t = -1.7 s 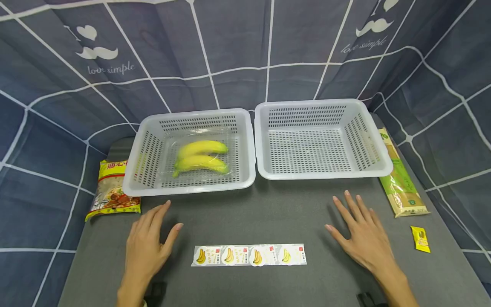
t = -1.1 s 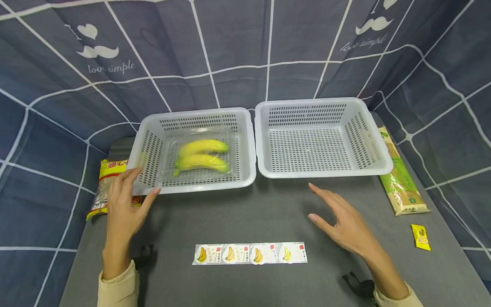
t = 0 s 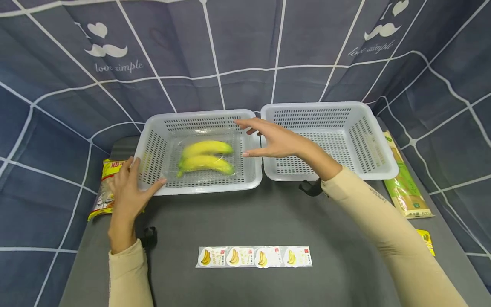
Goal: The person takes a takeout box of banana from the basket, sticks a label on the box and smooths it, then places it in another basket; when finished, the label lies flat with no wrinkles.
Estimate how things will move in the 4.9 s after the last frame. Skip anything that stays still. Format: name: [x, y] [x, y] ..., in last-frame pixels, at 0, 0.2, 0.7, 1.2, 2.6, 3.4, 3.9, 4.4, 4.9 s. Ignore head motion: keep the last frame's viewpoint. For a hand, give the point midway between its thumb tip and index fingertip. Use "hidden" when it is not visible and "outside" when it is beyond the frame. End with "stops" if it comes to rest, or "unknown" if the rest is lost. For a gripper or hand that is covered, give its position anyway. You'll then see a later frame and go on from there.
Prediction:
clear plastic box of bananas: [204, 157] [204, 157] [204, 157] [204, 158] [198, 156] [211, 146] [223, 146] [250, 184] [257, 211]
right hand: [237, 139] [225, 133] [219, 142] [218, 145] [212, 141] [229, 122] [252, 120] [279, 154] [288, 180]

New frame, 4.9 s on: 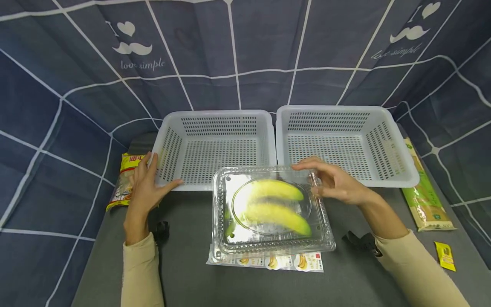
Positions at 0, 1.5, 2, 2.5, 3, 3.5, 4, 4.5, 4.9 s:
clear plastic box of bananas: [271, 211] [278, 228] stops
strip of banana labels: [265, 262] [265, 262] [265, 262] [265, 262] [265, 262] [265, 262] [265, 260] [260, 266] [260, 276]
single banana label sticker: [278, 262] [278, 262] [278, 262] [278, 262] [278, 262] [278, 262] [278, 262] [277, 264] [275, 272]
left hand: [164, 168] [164, 168] [165, 166] [164, 166] [196, 226] [217, 259] [218, 259] [218, 269] [216, 287]
right hand: [304, 182] [306, 207] [305, 207] [307, 207] [316, 217] stops

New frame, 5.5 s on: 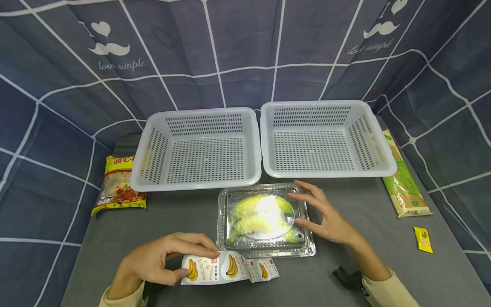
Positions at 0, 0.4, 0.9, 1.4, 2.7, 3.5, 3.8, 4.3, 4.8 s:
strip of banana labels: [244, 268] [247, 252] [265, 225] [263, 212] [263, 185] [264, 190] [265, 188] [262, 187] [260, 191]
single banana label sticker: [262, 269] hidden hidden hidden [269, 197] [269, 202] [268, 203] [242, 195] [235, 199]
left hand: [198, 269] [204, 245] [222, 214] [223, 205] [252, 208] [254, 208] [249, 212] [220, 207] [213, 209]
right hand: [292, 210] [283, 210] [270, 220] [268, 219] [268, 192] [266, 194] [268, 196] [270, 201] [270, 196]

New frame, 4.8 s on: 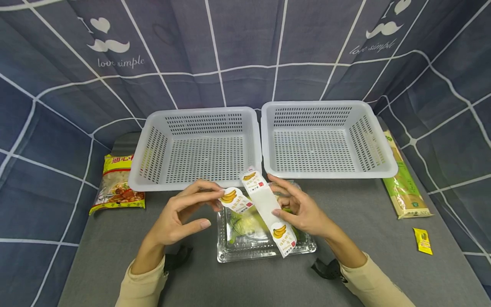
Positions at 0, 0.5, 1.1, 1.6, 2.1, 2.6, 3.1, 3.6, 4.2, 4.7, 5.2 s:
strip of banana labels: [260, 192] [254, 237] [254, 253] [259, 282] [259, 293] [262, 285] [256, 271] [277, 269] stops
single banana label sticker: [236, 200] [227, 203] [225, 205] [225, 205] [226, 206] [227, 206] [233, 205] [234, 207] [248, 217] [253, 220] [253, 222]
left hand: [213, 211] [205, 213] [201, 215] [202, 214] [203, 216] [203, 215] [209, 213] [211, 213] [234, 214] [243, 217] [244, 218]
right hand: [270, 197] [263, 241] [264, 253] [270, 274] [271, 282] [270, 269] [274, 250] [287, 223] [277, 230] [266, 240] [266, 243]

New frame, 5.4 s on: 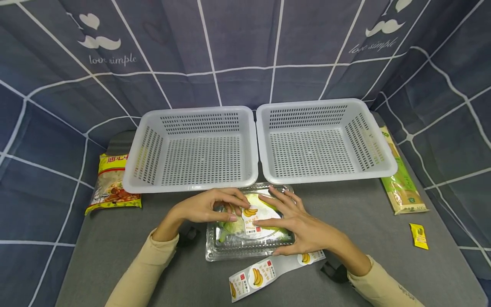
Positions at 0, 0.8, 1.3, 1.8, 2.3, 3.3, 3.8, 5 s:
left hand: [241, 216] [240, 214] [243, 222] [243, 220] [205, 221] [206, 222] [211, 223] [210, 219]

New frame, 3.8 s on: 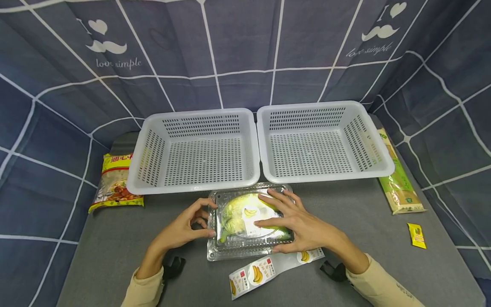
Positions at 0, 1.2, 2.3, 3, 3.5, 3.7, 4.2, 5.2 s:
clear plastic box of bananas: [253, 221] [253, 220] [254, 220] [245, 229] [234, 216] [234, 209] [240, 187] [302, 123]
single banana label sticker: [252, 221] [251, 221] [251, 221] [242, 230] [229, 218] [228, 212] [236, 190] [302, 119]
left hand: [212, 222] [212, 218] [214, 217] [201, 224] [181, 216] [179, 208] [188, 185] [266, 112]
right hand: [262, 240] [361, 148] stops

